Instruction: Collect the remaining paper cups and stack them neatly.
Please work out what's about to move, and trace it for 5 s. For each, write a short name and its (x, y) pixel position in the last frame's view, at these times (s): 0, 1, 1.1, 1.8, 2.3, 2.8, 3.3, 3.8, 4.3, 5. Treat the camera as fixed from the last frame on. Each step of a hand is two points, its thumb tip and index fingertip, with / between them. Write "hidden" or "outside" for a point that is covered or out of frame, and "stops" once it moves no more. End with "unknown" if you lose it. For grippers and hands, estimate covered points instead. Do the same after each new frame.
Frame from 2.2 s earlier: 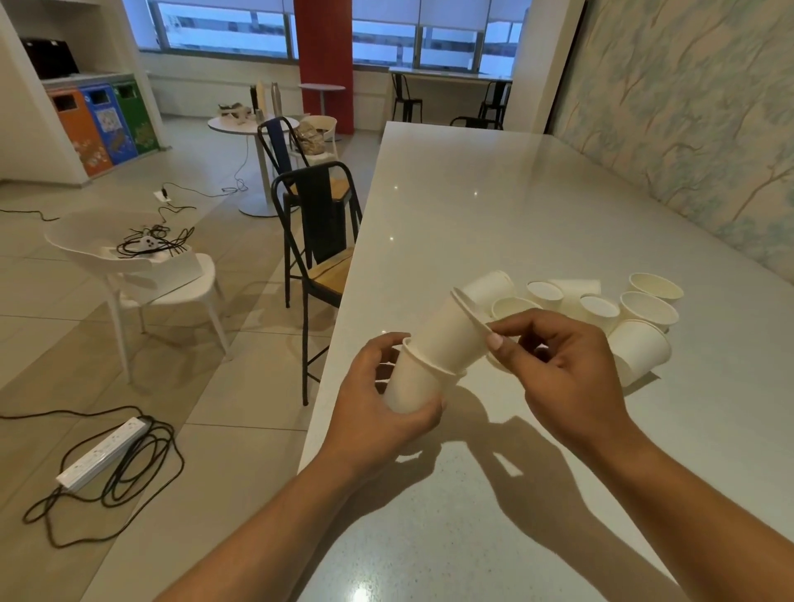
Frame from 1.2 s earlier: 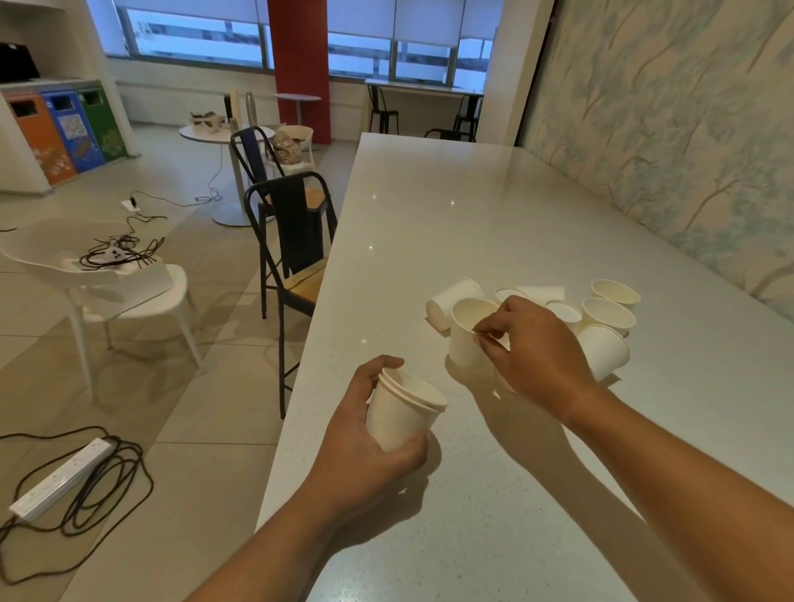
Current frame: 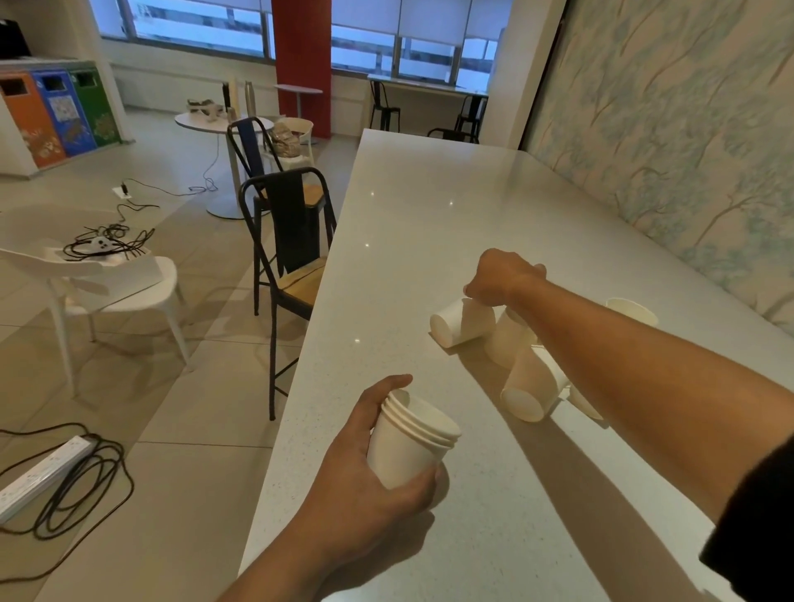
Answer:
white paper cup: (403, 453) (408, 454) (403, 457) (407, 455) (400, 445) (407, 456) (407, 456) (413, 472) (409, 476) (407, 467)
white paper cup: (462, 321) (427, 407) (422, 418) (430, 414) hidden hidden hidden hidden hidden hidden
white paper cup: (533, 384) (533, 384) (533, 384) (532, 387) (418, 403) (442, 416) (446, 415) hidden hidden hidden
white paper cup: (622, 389) (622, 389) (622, 389) (622, 389) (622, 389) (620, 386) (612, 390) (503, 406) (477, 412) (437, 418)
left hand: (442, 477)/(406, 375) (450, 481)/(410, 366) (447, 482)/(417, 381) (442, 489)/(414, 382) (442, 484)/(396, 360) (440, 490)/(412, 385) (440, 494)/(414, 378) (450, 510)/(430, 388) (445, 515)/(427, 383) (442, 499)/(418, 386)
right hand: (473, 287)/(481, 288) (445, 412)/(440, 412) (433, 426)/(426, 425) (518, 409)/(540, 353) (409, 499)/(430, 370) (582, 387)/(646, 338) (595, 415)/(631, 379) (482, 455)/(520, 339) (442, 467)/(498, 350) (500, 314)/(516, 287)

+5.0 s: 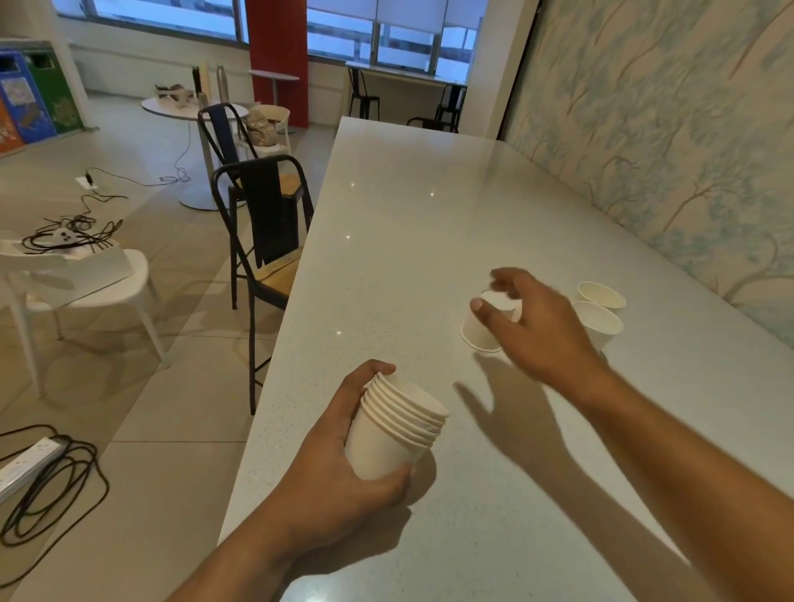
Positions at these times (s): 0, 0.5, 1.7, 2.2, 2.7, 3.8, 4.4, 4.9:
white paper cup: (488, 323) (453, 338) (464, 354) (420, 403) (420, 390) hidden hidden hidden
white paper cup: (548, 335) (548, 335) (548, 335) (548, 335) (535, 338) (465, 365) (426, 367) (438, 398)
left hand: (417, 476)/(392, 367) (417, 467)/(387, 354) (420, 464)/(388, 351) (424, 474)/(404, 361) (420, 474)/(395, 359) (423, 471)/(398, 361) (422, 468)/(398, 358) (427, 482)/(407, 362)
right hand: (473, 296)/(489, 271) (437, 334)/(455, 290) (480, 330)/(453, 310) (437, 379)/(402, 328) (523, 330)/(542, 298) (451, 380)/(446, 307) (428, 368)/(418, 336) (479, 399)/(453, 332)

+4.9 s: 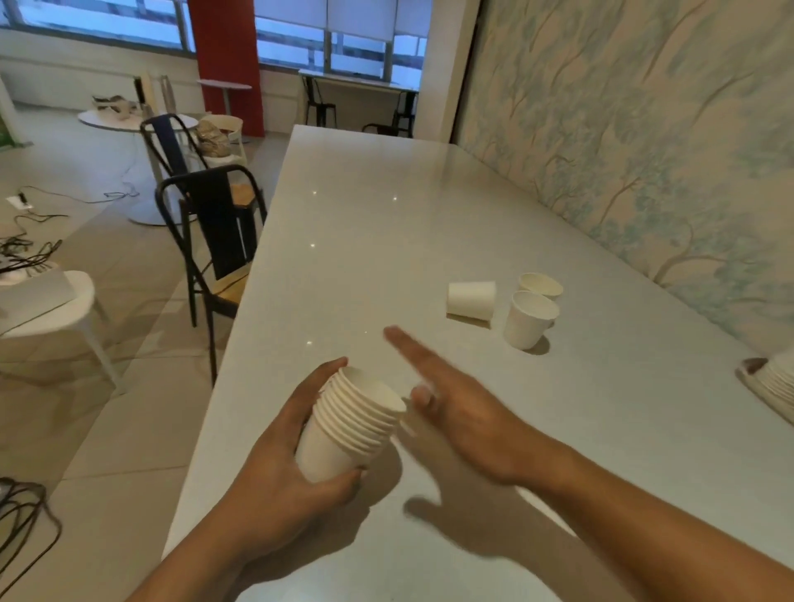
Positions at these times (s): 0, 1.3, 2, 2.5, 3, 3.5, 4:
white paper cup: (530, 320) (353, 384) (366, 374) hidden hidden hidden hidden
white paper cup: (471, 300) (471, 300) (467, 300) (378, 329) (366, 362) (359, 363) hidden
white paper cup: (540, 287) (540, 287) (540, 287) (540, 287) (540, 287) (527, 310) (372, 366)
left hand: (368, 473)/(344, 360) (367, 469)/(334, 356) (367, 465)/(331, 355) (364, 456)/(329, 352) (367, 454)/(335, 351) (362, 460)/(333, 355) (369, 473)/(342, 363)
right hand: (406, 387)/(386, 328) (373, 395)/(360, 397) (484, 293)/(486, 298) (420, 310)/(405, 320) (435, 322)/(414, 325) (540, 302)/(537, 299) (414, 360)/(399, 361)

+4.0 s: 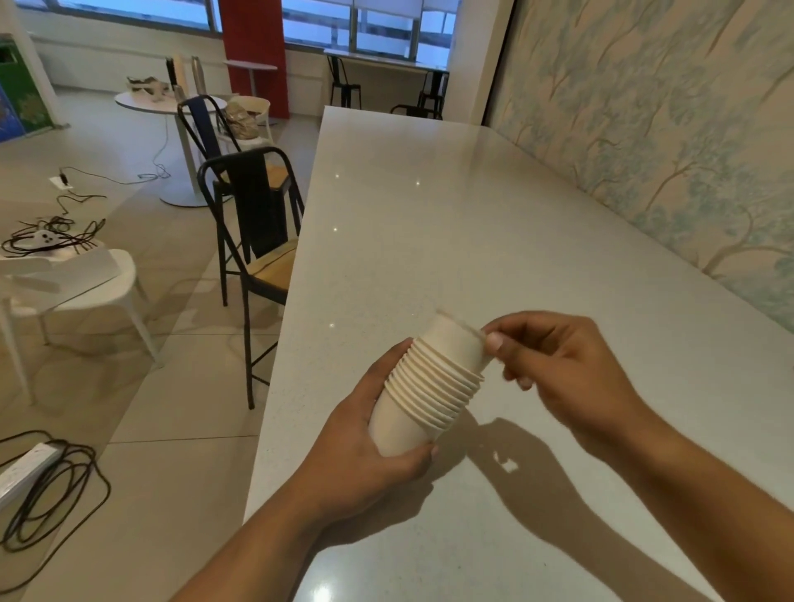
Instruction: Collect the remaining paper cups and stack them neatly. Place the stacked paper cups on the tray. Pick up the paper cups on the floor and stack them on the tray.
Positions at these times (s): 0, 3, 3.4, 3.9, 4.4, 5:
white paper cup: (401, 426) outside outside stops
left hand: (440, 446)/(415, 340) (614, 466)/(654, 468) (688, 558)/(651, 486) (718, 569)/(721, 534) (713, 585)/(704, 519) (710, 596)/(694, 534)
right hand: (488, 339)/(476, 340) outside outside (753, 362)/(747, 348) (722, 576)/(746, 533) outside/(747, 561)

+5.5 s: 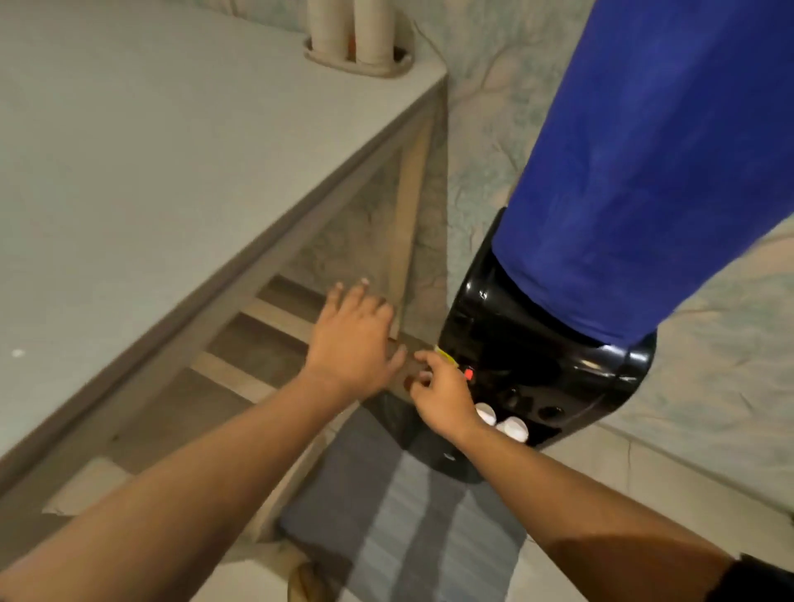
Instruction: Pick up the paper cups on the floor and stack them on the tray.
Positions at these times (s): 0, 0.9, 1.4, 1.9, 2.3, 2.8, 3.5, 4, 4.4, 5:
white paper cup: (446, 402) (446, 402) (446, 402) (446, 402) (447, 400) (440, 423) (320, 308) (184, 81) outside outside
white paper cup: (484, 415) (484, 418) (467, 428) (478, 442) (507, 462) (530, 476) (409, 301) hidden hidden hidden
white paper cup: (511, 431) (508, 433) (508, 459) (497, 452) (526, 476) (558, 494) (428, 304) hidden hidden hidden
left hand: (406, 348)/(385, 310) (489, 432)/(480, 414) (478, 432)/(464, 412) (491, 449)/(476, 427) (463, 407)/(434, 390) (455, 426)/(425, 403) (379, 357)/(294, 237) outside/(229, 66) outside (274, 104)/(240, 100)
right hand: (406, 384)/(407, 360) (506, 442)/(499, 440) (518, 478)/(516, 471) (499, 458)/(492, 455) (520, 476)/(514, 470) (546, 496)/(541, 496) (408, 318)/(361, 309) (257, 133)/(222, 109) (258, 65)/outside outside

